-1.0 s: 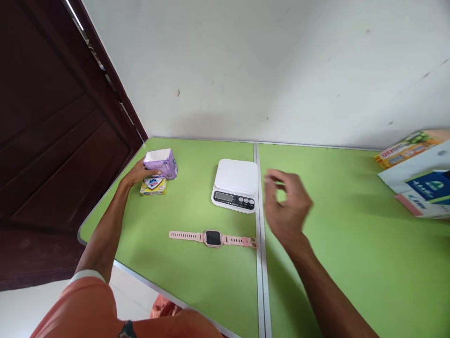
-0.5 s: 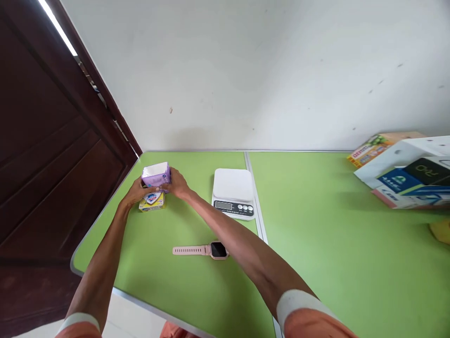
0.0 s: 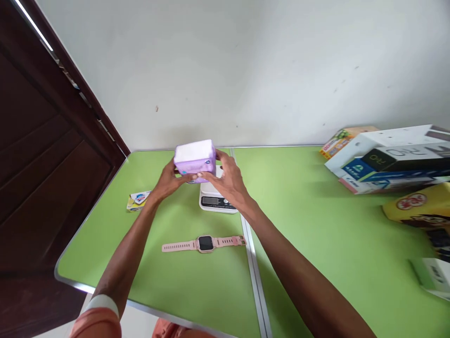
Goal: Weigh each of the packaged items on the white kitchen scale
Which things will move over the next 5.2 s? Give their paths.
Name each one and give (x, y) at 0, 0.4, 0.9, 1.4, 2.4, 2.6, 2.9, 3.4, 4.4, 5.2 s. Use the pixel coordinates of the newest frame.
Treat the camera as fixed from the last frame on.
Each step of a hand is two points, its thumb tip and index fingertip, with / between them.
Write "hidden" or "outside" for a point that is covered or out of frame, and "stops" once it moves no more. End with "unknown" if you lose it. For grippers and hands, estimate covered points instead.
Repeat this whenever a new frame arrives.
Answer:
purple tissue pack: (195, 161) (227, 170) (228, 172) (228, 172) (228, 172) (228, 172) (228, 172) (228, 172) (228, 171) (252, 164)
left hand: (198, 176)/(190, 162) (230, 182)/(218, 167) (204, 180)/(196, 163) (204, 180)/(199, 167) (206, 180)/(201, 168) (207, 181)/(201, 168) (208, 181)/(202, 168) (211, 181)/(203, 170) (226, 184)/(214, 171) (252, 182)/(232, 163)
right hand: (195, 173)/(205, 150) (227, 180)/(236, 163) (260, 178)/(257, 170) (256, 180)/(247, 174) (256, 180)/(247, 176) (257, 180)/(247, 176) (256, 180)/(247, 176) (254, 180)/(246, 177) (238, 183)/(237, 169) (252, 180)/(256, 163)

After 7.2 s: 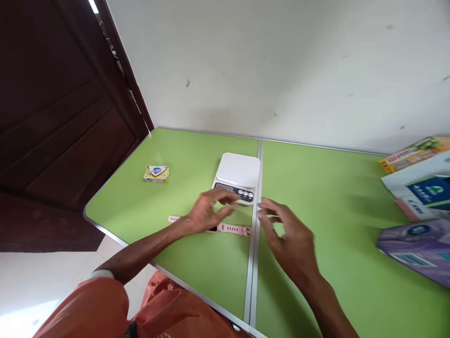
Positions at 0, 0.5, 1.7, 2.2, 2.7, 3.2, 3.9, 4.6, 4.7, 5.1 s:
small yellow and white soap box: (157, 174) (157, 174) (245, 166) (244, 168) stops
left hand: (239, 207)/(240, 201) (161, 178)/(145, 163) (236, 177)/(236, 155) (232, 165)/(225, 149) (219, 159)/(217, 156) (217, 159)/(218, 158) (219, 160)/(222, 164) stops
right hand: (258, 212)/(256, 200) (170, 188)/(170, 170) (240, 173)/(249, 158) (254, 172)/(264, 159) (273, 172)/(264, 171) (271, 172)/(263, 172) (264, 174)/(262, 172) (260, 176)/(261, 172) stops

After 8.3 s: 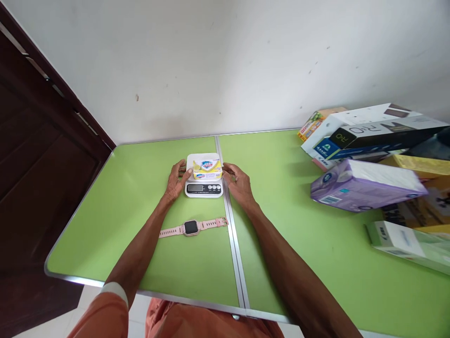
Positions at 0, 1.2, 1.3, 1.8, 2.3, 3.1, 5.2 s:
purple tissue pack: (364, 186) (364, 186) (364, 186) (364, 186) (368, 181) (284, 167) (203, 162)
small yellow and white soap box: (207, 168) (265, 165) (304, 180) outside (433, 240) stops
left hand: (191, 170)/(185, 161) (257, 179)/(247, 157) (294, 194)/(283, 167) outside/(431, 218) (377, 205)/(360, 174) (282, 183)/(264, 159) (180, 167)/(181, 155)
right hand: (220, 171)/(219, 165) (290, 177)/(290, 157) (341, 195)/(341, 172) outside outside (309, 178)/(298, 166) unknown

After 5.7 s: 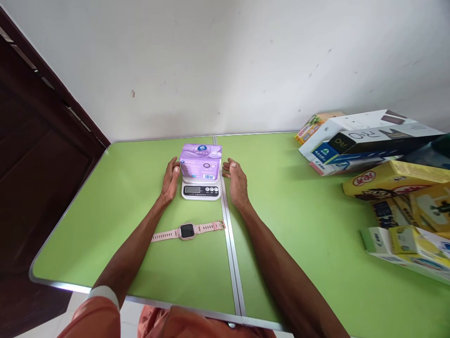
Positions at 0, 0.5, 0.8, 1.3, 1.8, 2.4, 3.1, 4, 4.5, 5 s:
purple tissue pack: (201, 162) (201, 162) (201, 162) (201, 162) (201, 162) (202, 161) (158, 165) (125, 159) (122, 151) (120, 148)
left hand: (176, 167)/(178, 157) (177, 167)/(182, 161) (178, 166)/(183, 163) (180, 167)/(184, 167) (184, 172)/(182, 158) (203, 171)/(191, 155) (162, 179)/(151, 160) (128, 166)/(117, 158) (127, 162)/(116, 156) (123, 176)/(113, 172)
right hand: (233, 163)/(224, 158) (229, 163)/(220, 164) (229, 164)/(220, 165) (227, 164)/(220, 167) (229, 164)/(224, 157) (216, 164)/(214, 152) (165, 171)/(172, 155) (135, 175)/(137, 159) (135, 170)/(136, 154) (129, 210)/(136, 186)

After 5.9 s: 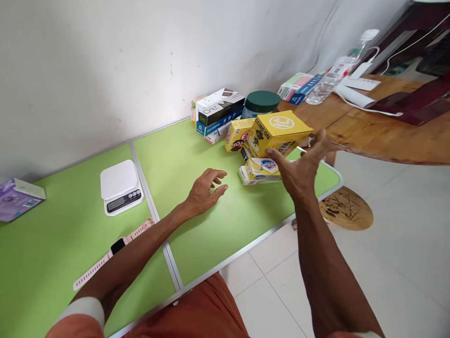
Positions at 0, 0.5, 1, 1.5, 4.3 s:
large yellow water bottle box: (277, 135) (246, 142) (192, 159) (191, 159) (113, 170)
left hand: (225, 187)/(226, 179) (205, 180)/(199, 164) (187, 190)/(164, 163) (180, 190)/(165, 162) (81, 194)/(95, 195)
right hand: (266, 148)/(310, 128) (229, 144)/(259, 124) (168, 175)/(194, 144) (183, 171)/(182, 166) unknown

